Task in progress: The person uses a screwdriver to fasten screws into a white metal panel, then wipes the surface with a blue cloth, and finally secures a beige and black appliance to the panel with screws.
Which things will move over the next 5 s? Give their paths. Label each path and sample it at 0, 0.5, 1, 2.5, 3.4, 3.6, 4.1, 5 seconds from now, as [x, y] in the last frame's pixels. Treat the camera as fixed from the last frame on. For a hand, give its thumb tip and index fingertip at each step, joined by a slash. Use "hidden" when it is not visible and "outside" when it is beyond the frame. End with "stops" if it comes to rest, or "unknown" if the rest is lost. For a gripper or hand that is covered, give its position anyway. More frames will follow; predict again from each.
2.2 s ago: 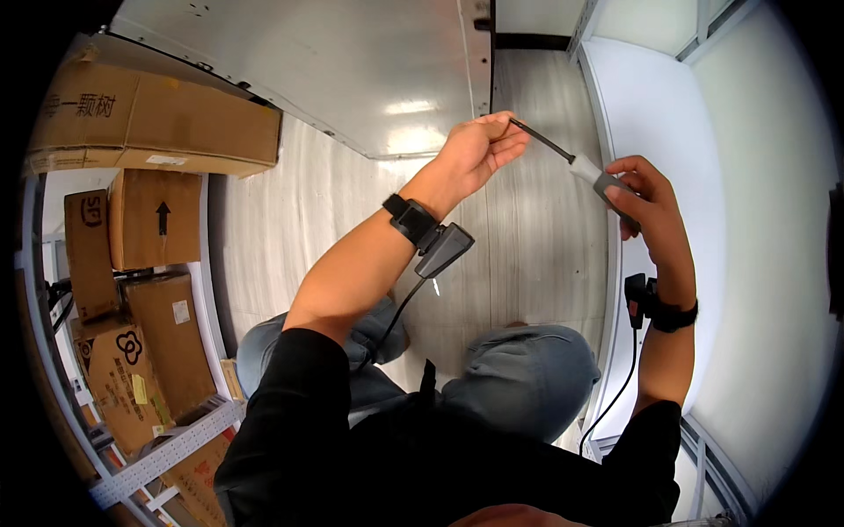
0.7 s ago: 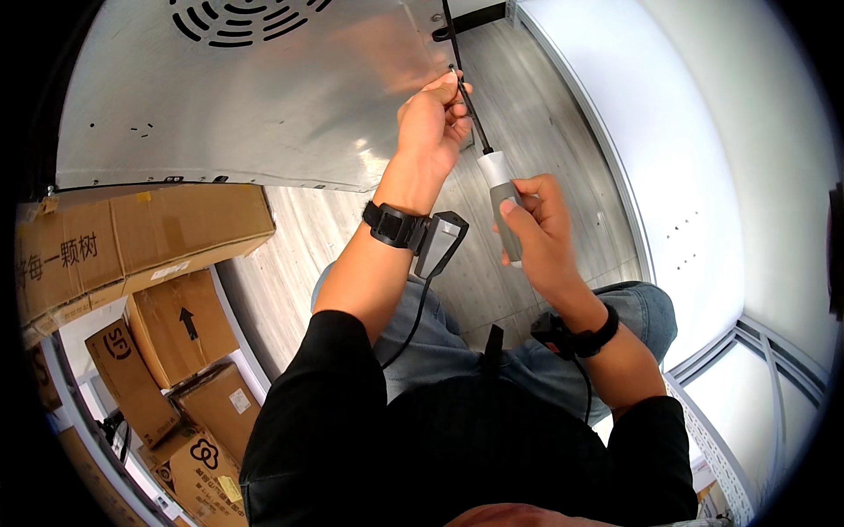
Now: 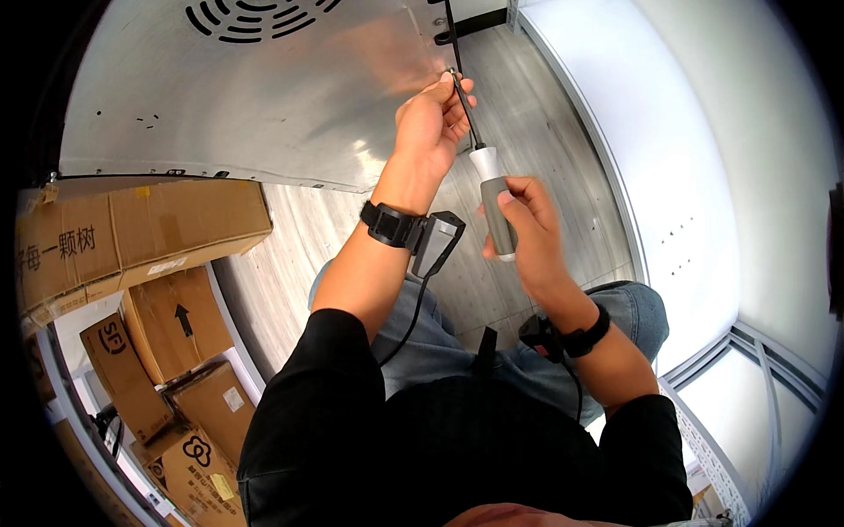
grey and white screwdriver: [488, 167] [484, 164] [491, 163] [689, 178] [676, 303] [676, 302] [677, 264] [588, 156]
small metal screw: hidden hidden hidden hidden [678, 250] [676, 238] [668, 199] [481, 124]
left hand: [446, 75]/[457, 78] [446, 76]/[455, 78] [448, 78]/[467, 77] [569, 113]/[580, 102] [674, 254]/[677, 246] [675, 249]/[677, 246] [668, 192]/[667, 197] [470, 129]/[481, 126]
right hand: [499, 196]/[499, 186] [499, 189]/[487, 198] [514, 180]/[494, 196] [712, 200]/[699, 186] [673, 317]/[673, 312] [673, 317]/[673, 310] [681, 284]/[681, 271] [619, 176]/[613, 161]

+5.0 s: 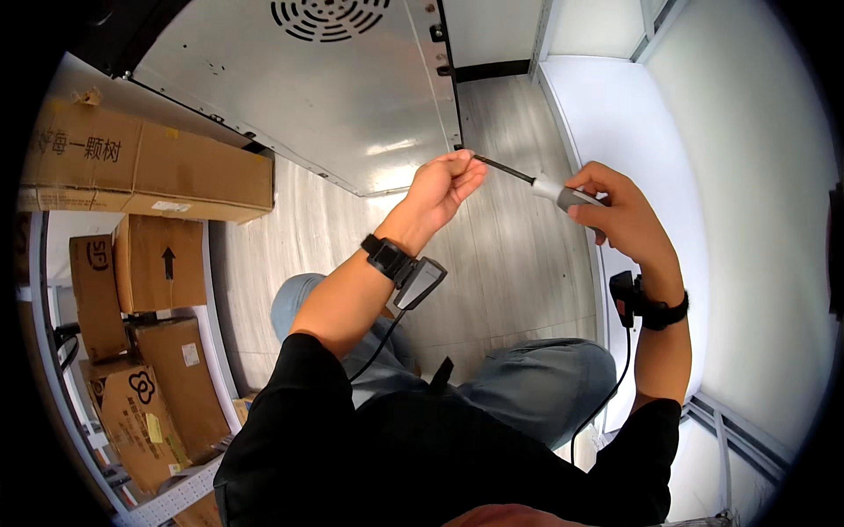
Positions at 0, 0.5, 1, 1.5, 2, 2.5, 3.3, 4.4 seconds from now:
grey and white screwdriver: [550, 190] [507, 215] [497, 215] [470, 213] [466, 204] [466, 204] [468, 201] [473, 197]
small metal screw: [472, 154] [451, 161] [455, 160] [461, 147] [460, 139] stops
left hand: [462, 156]/[472, 156] [440, 159]/[448, 160] [449, 154]/[457, 158] [458, 146]/[468, 148] [455, 144]/[460, 142] [455, 142]/[461, 143] [454, 141]/[460, 141] [457, 138]/[470, 140]
right hand: [575, 210]/[573, 197] [524, 236]/[525, 228] [506, 235]/[511, 225] [475, 231]/[475, 227] [471, 222]/[470, 220] [470, 219]/[471, 217] [473, 220]/[469, 228] [490, 215]/[470, 227]

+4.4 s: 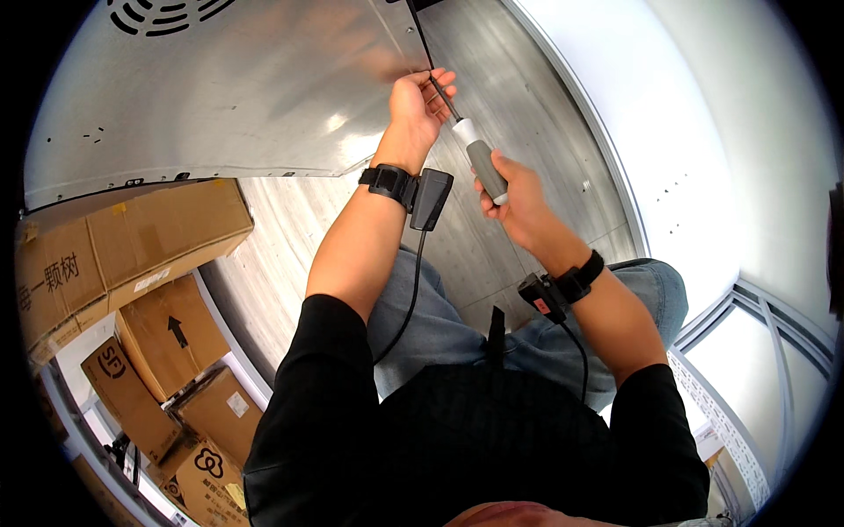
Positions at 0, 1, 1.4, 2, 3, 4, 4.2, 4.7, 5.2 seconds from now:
grey and white screwdriver: [468, 136] [547, 116] [764, 174] [682, 268] [660, 220] [471, 148] [454, 164] [452, 158] [453, 156]
small metal screw: hidden hidden hidden [660, 212] [632, 158] [422, 114] [427, 109] [428, 97] [429, 95]
left hand: [425, 74]/[441, 71] [452, 78]/[465, 75] [570, 119]/[574, 121] [659, 220]/[661, 210] [624, 153]/[625, 153] [419, 115]/[428, 111] [422, 109]/[431, 106] [423, 99]/[431, 99] [425, 98]/[430, 99]
right hand: [496, 151]/[476, 171] [584, 130]/[561, 149] [780, 196]/[763, 196] [684, 282]/[677, 274] [672, 234]/[663, 220] [480, 157]/[485, 155] [459, 174]/[460, 173] [457, 170]/[455, 169] [460, 165]/[455, 167]

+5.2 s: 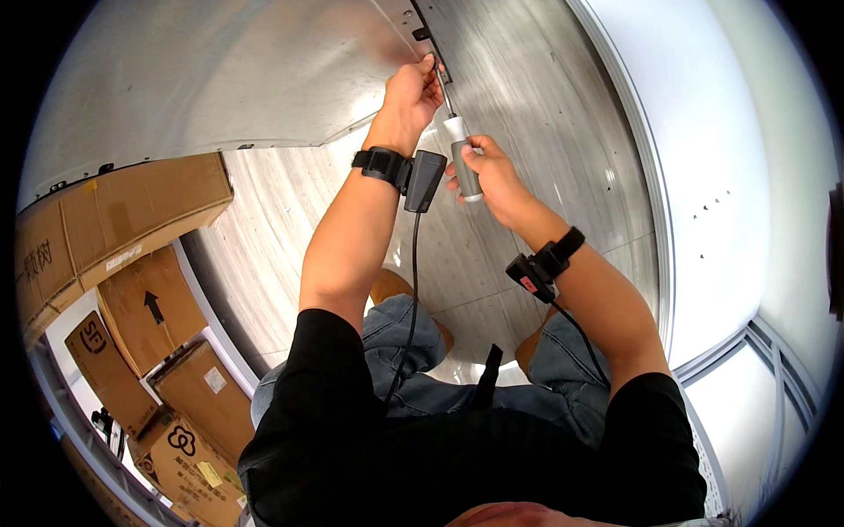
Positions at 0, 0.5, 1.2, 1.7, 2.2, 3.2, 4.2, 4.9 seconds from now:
grey and white screwdriver: [456, 132] [461, 130] [461, 127] [460, 126] [479, 135] [724, 254] [660, 159] [508, 214]
small metal screw: hidden hidden hidden hidden hidden hidden [555, 78] [398, 121]
left hand: [428, 58]/[435, 59] [428, 59]/[435, 60] [427, 61]/[437, 60] [428, 58]/[435, 59] [428, 60]/[434, 60] [702, 174]/[700, 159] [560, 71]/[570, 74] [360, 150]/[375, 150]
right hand: [464, 145]/[459, 146] [464, 145]/[467, 152] [474, 139]/[462, 156] [480, 141]/[461, 156] [507, 143]/[490, 166] [729, 271]/[714, 260] [681, 174]/[664, 152] [561, 223]/[528, 193]

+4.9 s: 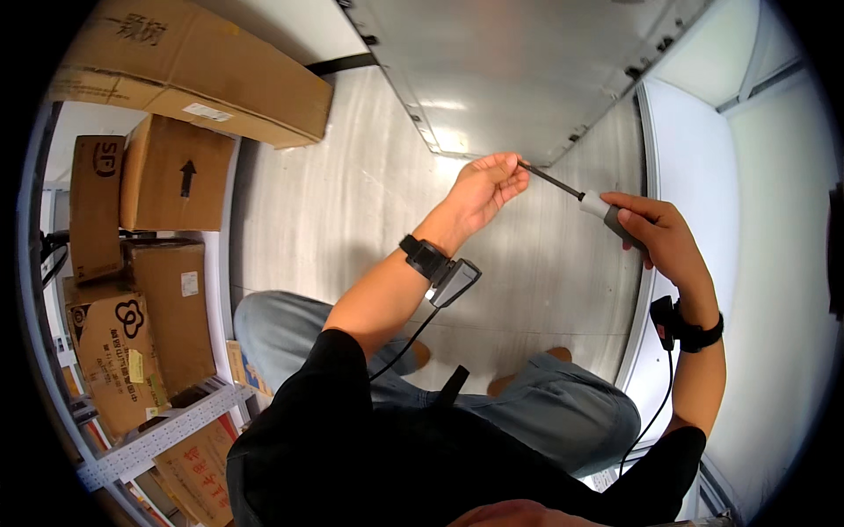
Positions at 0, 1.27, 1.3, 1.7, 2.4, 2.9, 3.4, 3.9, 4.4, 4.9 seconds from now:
grey and white screwdriver: [596, 206] [390, 148] [389, 147] [392, 146] [395, 147] [396, 147] [395, 146] [393, 159] [640, 233] [691, 364]
small metal screw: [518, 161] [437, 86] [436, 86] [438, 85] [415, 79] [413, 76] [410, 76] hidden hidden hidden
left hand: [511, 155]/[519, 160] [407, 79]/[420, 80] [407, 78]/[420, 79] [408, 78]/[419, 80] [415, 89]/[427, 93] [415, 87]/[425, 94] [407, 81]/[427, 85] [406, 81]/[427, 86] [565, 153]/[579, 166] [667, 289]/[665, 287]
right hand: [622, 211]/[606, 201] [381, 171]/[395, 174] [380, 169]/[396, 174] [386, 166]/[396, 170] [407, 174]/[387, 184] [404, 179]/[381, 191] [404, 177]/[387, 187] [406, 194]/[388, 206] [658, 266]/[656, 273] [688, 384]/[683, 373]

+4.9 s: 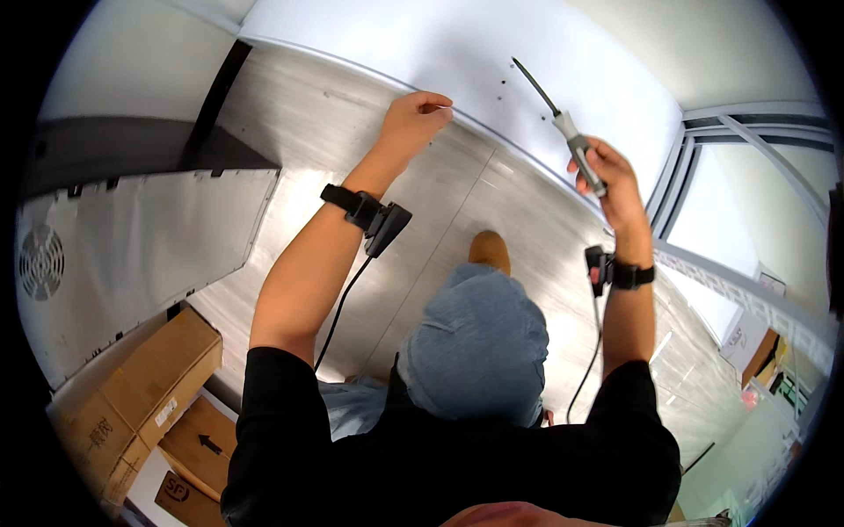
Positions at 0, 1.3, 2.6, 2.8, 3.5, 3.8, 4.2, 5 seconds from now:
grey and white screwdriver: [567, 128] [449, 114] [234, 305] [229, 311] [218, 316] stops
small metal screw: hidden [367, 98] [197, 283] [193, 279] [180, 279] [179, 279] [172, 292] [170, 295]
left hand: [447, 112]/[448, 107] [352, 104]/[361, 100] [195, 287]/[199, 281] [191, 284]/[195, 274] [179, 283]/[185, 276] stops
right hand: [586, 150]/[571, 143] [477, 116]/[465, 117] [241, 313]/[251, 307] [235, 316]/[244, 316] [224, 320]/[232, 321] [224, 317]/[232, 320] [224, 316]/[234, 317] [225, 323]/[235, 328]

